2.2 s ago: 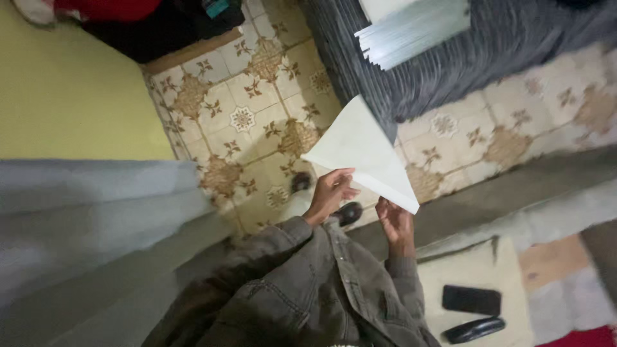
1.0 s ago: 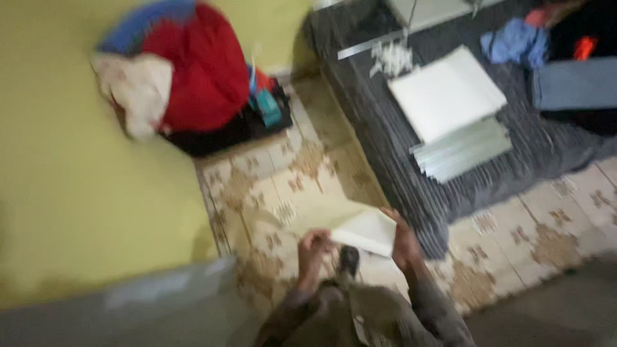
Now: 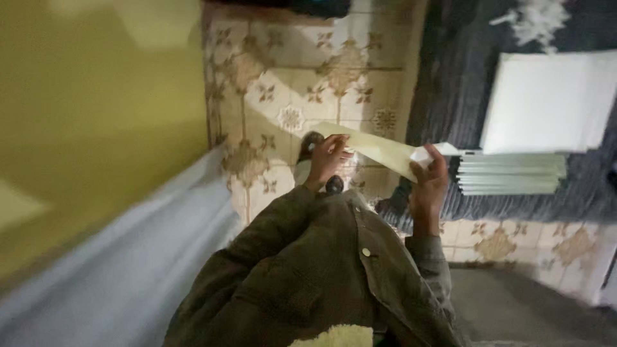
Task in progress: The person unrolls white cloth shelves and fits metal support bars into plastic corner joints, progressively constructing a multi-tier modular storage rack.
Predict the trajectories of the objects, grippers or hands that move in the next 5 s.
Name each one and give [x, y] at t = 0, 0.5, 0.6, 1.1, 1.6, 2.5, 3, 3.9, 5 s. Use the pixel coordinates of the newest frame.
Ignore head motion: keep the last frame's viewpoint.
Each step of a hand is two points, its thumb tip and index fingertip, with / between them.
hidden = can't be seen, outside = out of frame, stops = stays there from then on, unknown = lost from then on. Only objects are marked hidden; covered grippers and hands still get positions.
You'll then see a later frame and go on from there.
white cloth shelf: [381, 151] [435, 186] [444, 195] [492, 220] [522, 223] [576, 167] [558, 155] [526, 135] [526, 135]
left hand: [343, 145]/[346, 136] [398, 156]/[386, 128] [409, 161]/[402, 145] [465, 178]/[465, 173] [510, 193]/[506, 198] [532, 141]/[528, 135] [494, 126]/[491, 126] [484, 125]/[478, 127] [471, 133]/[471, 139]
right hand: [412, 164]/[424, 147] [455, 226]/[503, 232] [469, 240]/[506, 244] [533, 268]/[545, 256] [565, 281]/[560, 270] [556, 230]/[555, 225] [512, 200]/[513, 199] [495, 201]/[494, 203] [478, 194]/[479, 186]

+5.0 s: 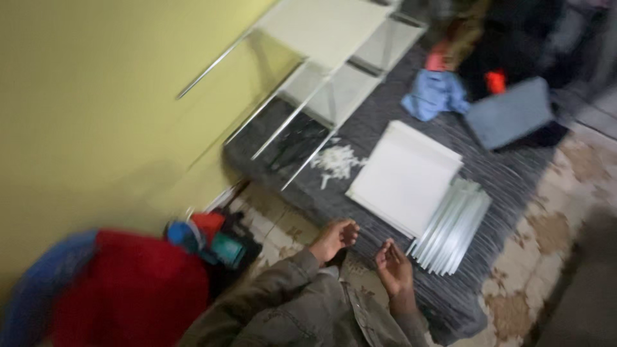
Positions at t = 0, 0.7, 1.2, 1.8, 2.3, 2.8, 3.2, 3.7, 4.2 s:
metal rack with white cloth shelves: [337, 48] [337, 48] [337, 48] [337, 48] [307, 95] [321, 99] [334, 120] [343, 153] [341, 146]
metal support rod: [214, 65] [214, 65] [214, 65] [214, 65] [214, 65] [231, 83] [265, 109] [301, 170] [302, 163]
metal support rod: [291, 118] [291, 118] [291, 118] [291, 118] [331, 140] [362, 159] [395, 195] [424, 260] [421, 241]
left hand: [345, 219]/[350, 221] [296, 192]/[302, 195] [247, 164]/[256, 167] [169, 113]/[178, 111] [149, 104]/[150, 97] [165, 106]/[174, 112] [216, 140]/[221, 149] [265, 193]/[269, 200] [271, 197]/[274, 204]
right hand: [396, 246]/[392, 240] [355, 202]/[352, 199] [318, 178]/[313, 176] [262, 167]/[255, 163] [278, 160]/[272, 161] [325, 164]/[317, 157] [382, 210]/[367, 187] [415, 285]/[407, 266] [404, 263]/[405, 249]

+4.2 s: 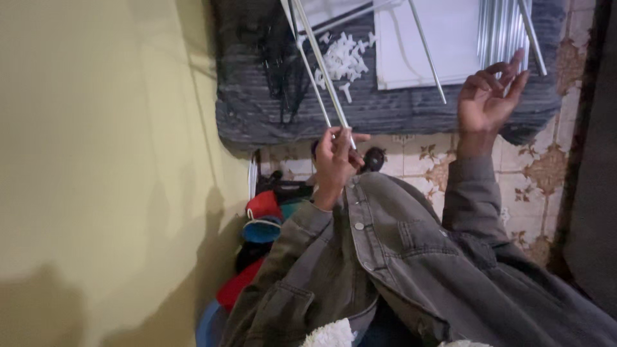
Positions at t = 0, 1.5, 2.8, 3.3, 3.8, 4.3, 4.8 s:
metal rack with white cloth shelves: [342, 14] outside outside outside outside outside outside
metal support rod: [323, 69] [319, 33] [318, 71] [314, 76] [313, 80] [345, 97] [398, 110]
metal support rod: [530, 34] outside [511, 18] [514, 39] [513, 48] [517, 57] outside
left hand: [344, 129]/[349, 134] [342, 76]/[343, 71] [278, 2]/[299, 11] [273, 4]/[292, 13] [266, 5]/[289, 13] [271, 7]/[292, 0] [348, 62]/[365, 69]
right hand: [526, 75]/[520, 59] [371, 56]/[353, 56] [321, 76]/[324, 91] [321, 78]/[320, 102] [315, 82]/[317, 102] [334, 90]/[338, 102] [393, 113]/[395, 114]

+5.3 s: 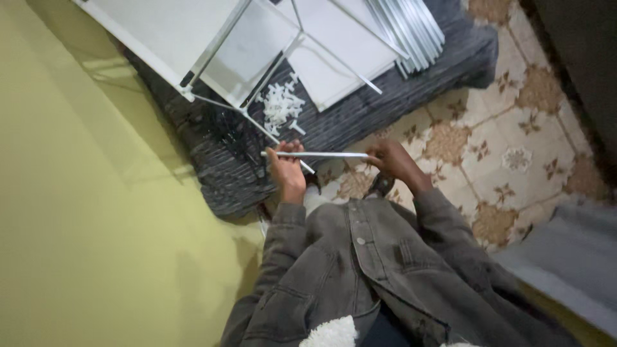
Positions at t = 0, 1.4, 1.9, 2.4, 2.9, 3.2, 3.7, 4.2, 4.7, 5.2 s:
metal rack with white cloth shelves: [198, 43] [198, 43] [198, 43] [198, 43] [198, 43] [198, 43] [198, 43] [220, 41] [192, 46] [192, 56]
metal support rod: [328, 155] [430, 92] [441, 45] [433, 28] [432, 9] [432, 9] hidden hidden hidden hidden
metal support rod: [366, 29] [366, 29] [366, 29] [366, 29] [366, 29] [366, 29] [366, 29] [313, 38] [260, 44] [256, 79]
left hand: [265, 151]/[283, 143] [342, 110]/[355, 106] [375, 92]/[390, 95] [388, 95]/[402, 92] [382, 100]/[399, 96] [382, 93]/[400, 89] [372, 89]/[392, 84] [347, 88]/[369, 83] [310, 93]/[322, 84] [300, 137]/[314, 131]
right hand: [364, 160]/[370, 158] [476, 134]/[470, 134] [469, 87]/[463, 86] [458, 73]/[452, 70] [459, 57]/[455, 63] [456, 66]/[446, 68] [444, 57]/[436, 65] [392, 74]/[377, 81] [369, 69]/[356, 75] [351, 105]/[340, 111]

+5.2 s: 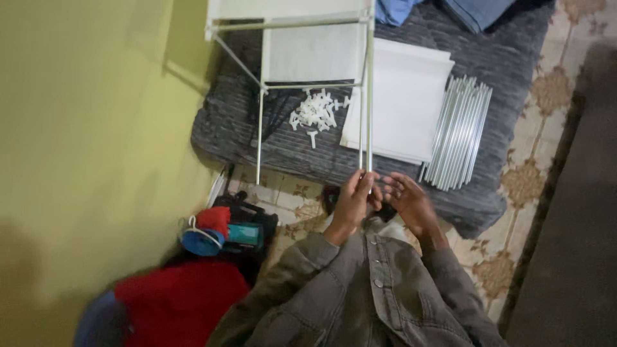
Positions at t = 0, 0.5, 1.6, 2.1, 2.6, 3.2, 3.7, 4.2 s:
metal rack with white cloth shelves: [301, 34] [287, 51] outside outside outside outside outside [331, 71]
metal support rod: [370, 106] [351, 138] [370, 145] [387, 147] [382, 140] [379, 140] [381, 171] [363, 197]
left hand: [369, 174]/[378, 178] [341, 209]/[353, 211] [345, 198]/[352, 196] [357, 143]/[364, 145] [378, 116]/[388, 126] [377, 110]/[386, 123] [368, 107]/[380, 118] [360, 182]/[371, 192]
right hand: [408, 178]/[394, 174] [384, 197]/[370, 192] [353, 164]/[369, 152] [382, 145]/[389, 142] [387, 127]/[380, 132] [377, 122]/[373, 127] [383, 147]/[373, 167] [360, 192]/[366, 186]

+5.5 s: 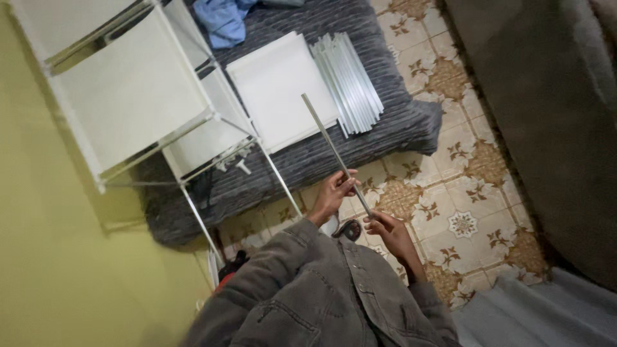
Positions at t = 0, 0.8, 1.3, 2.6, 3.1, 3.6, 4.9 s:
metal support rod: [337, 157] [384, 103] [381, 72] hidden hidden hidden hidden
left hand: [353, 180]/[356, 172] [363, 126]/[363, 122] [383, 108]/[379, 112] [383, 110]/[381, 111] [358, 123]/[360, 122] [309, 179]/[314, 174] [262, 216]/[269, 213]
right hand: [373, 220]/[369, 211] [397, 148]/[396, 154] [398, 105]/[400, 110] [393, 109]/[394, 110] [376, 134]/[377, 135] [337, 184]/[330, 183] [293, 201]/[291, 201]

